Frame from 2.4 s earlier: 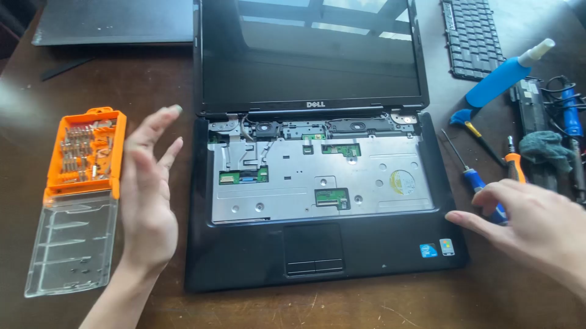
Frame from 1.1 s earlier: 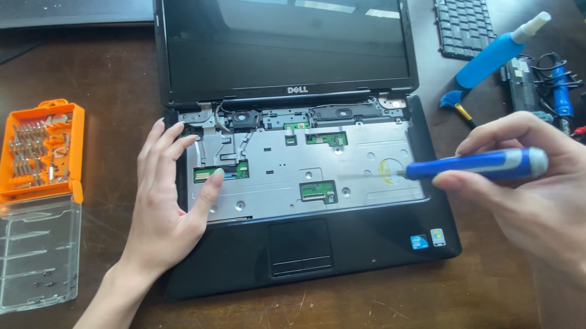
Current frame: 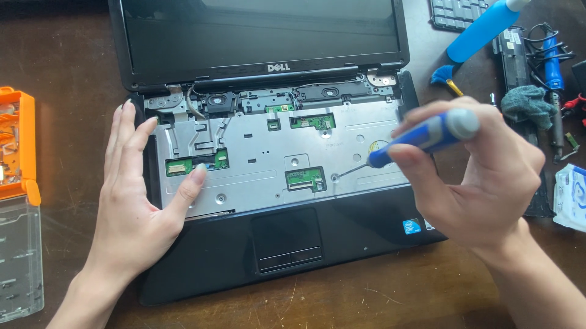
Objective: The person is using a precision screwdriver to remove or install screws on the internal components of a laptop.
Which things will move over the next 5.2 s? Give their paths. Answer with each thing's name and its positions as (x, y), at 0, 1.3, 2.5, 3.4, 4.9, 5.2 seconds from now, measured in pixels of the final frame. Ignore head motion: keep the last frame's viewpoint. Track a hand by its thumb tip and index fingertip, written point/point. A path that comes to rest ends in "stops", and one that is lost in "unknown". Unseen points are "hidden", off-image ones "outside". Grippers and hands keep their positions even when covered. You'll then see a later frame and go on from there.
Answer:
blue and grey screwdriver: (407, 146) (373, 134) (372, 126) (374, 125) (365, 128) (369, 127)
left hand: (201, 175)/(156, 116) (197, 175)/(156, 120) (195, 174)/(146, 121) (195, 174)/(144, 121) stops
right hand: (394, 145)/(414, 127) (415, 99)/(381, 98) (479, 59)/(387, 67) (441, 55)/(376, 94) (436, 77)/(370, 74) (426, 63)/(378, 96)

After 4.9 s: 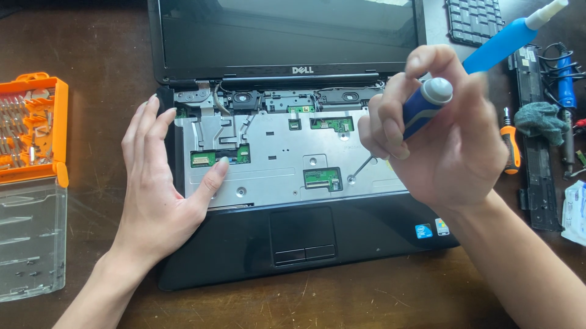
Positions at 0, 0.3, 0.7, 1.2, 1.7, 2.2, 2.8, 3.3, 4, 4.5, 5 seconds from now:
right hand: (477, 84)/(409, 79) (464, 71)/(414, 100) (468, 66)/(411, 100) (469, 61)/(415, 109) (474, 62)/(417, 112) (476, 64)/(411, 111) (469, 76)/(414, 103) (473, 70)/(420, 103) (509, 68)/(409, 100) (509, 75)/(416, 90) (462, 92)/(423, 97)

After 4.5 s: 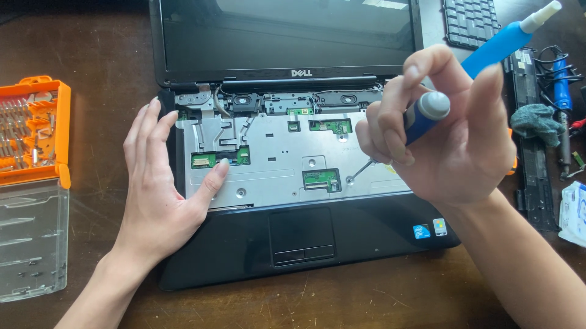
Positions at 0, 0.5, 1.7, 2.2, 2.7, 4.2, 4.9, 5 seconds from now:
right hand: (496, 77)/(409, 92) (453, 94)/(416, 99) (453, 88)/(416, 135) (449, 88)/(412, 128) (484, 81)/(404, 119) (455, 98)/(411, 110) (463, 84)/(408, 105) (465, 73)/(405, 114)

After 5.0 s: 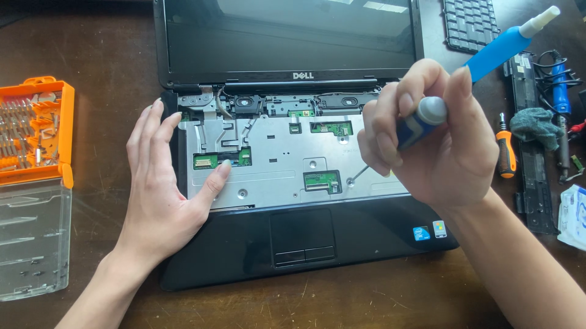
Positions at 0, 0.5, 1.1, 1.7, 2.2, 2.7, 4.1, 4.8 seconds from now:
blue and grey screwdriver: (401, 138) (410, 141) (414, 136) (412, 138) (414, 136) (413, 134) (417, 139) (417, 139)
right hand: (465, 77)/(406, 117) (478, 68)/(416, 133) (478, 83)/(426, 111) (476, 65)/(420, 130) (526, 73)/(416, 110) (484, 80)/(425, 112) (516, 72)/(423, 135) (504, 73)/(427, 137)

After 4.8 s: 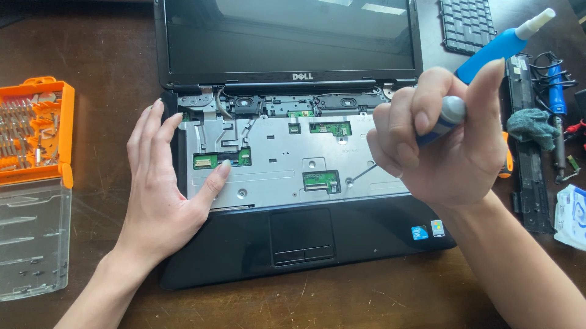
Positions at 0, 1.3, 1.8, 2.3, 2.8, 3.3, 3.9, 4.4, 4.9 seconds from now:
blue and grey screwdriver: (415, 138) (424, 144) (436, 178) (403, 145) (232, 139) (214, 143) (215, 140) (208, 147) (186, 155)
left hand: (224, 169)/(181, 116) (227, 168)/(186, 112) (352, 211)/(347, 194) outside (194, 297)/(155, 247) (265, 284)/(209, 222) (267, 288)/(211, 221) (265, 285)/(211, 222) (262, 283)/(209, 222)
right hand: (498, 73)/(424, 136) (565, 53)/(481, 132) outside/(562, 156) (417, 121)/(418, 121) (220, 82)/(266, 130) (193, 104)/(242, 138) (194, 103)/(252, 129) (180, 115)/(246, 143) (153, 125)/(219, 150)

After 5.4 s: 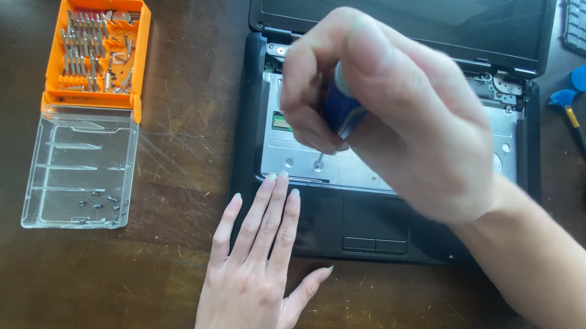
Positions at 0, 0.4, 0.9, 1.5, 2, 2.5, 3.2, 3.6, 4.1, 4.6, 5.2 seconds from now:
blue and grey screwdriver: (341, 114) (353, 135) (385, 116) (388, 109) (376, 106) (378, 110) (389, 110) (386, 113) (390, 122) (390, 117) (385, 112)
right hand: (405, 30)/(357, 84) (390, 79)/(362, 88) (450, 39)/(369, 82) (425, 35)/(370, 98) (415, 23)/(369, 83) (432, 26)/(366, 84) (461, 16)/(377, 96) (447, 48)/(382, 73) (502, 62)/(374, 84) (501, 34)/(370, 77) (445, 34)/(378, 70)

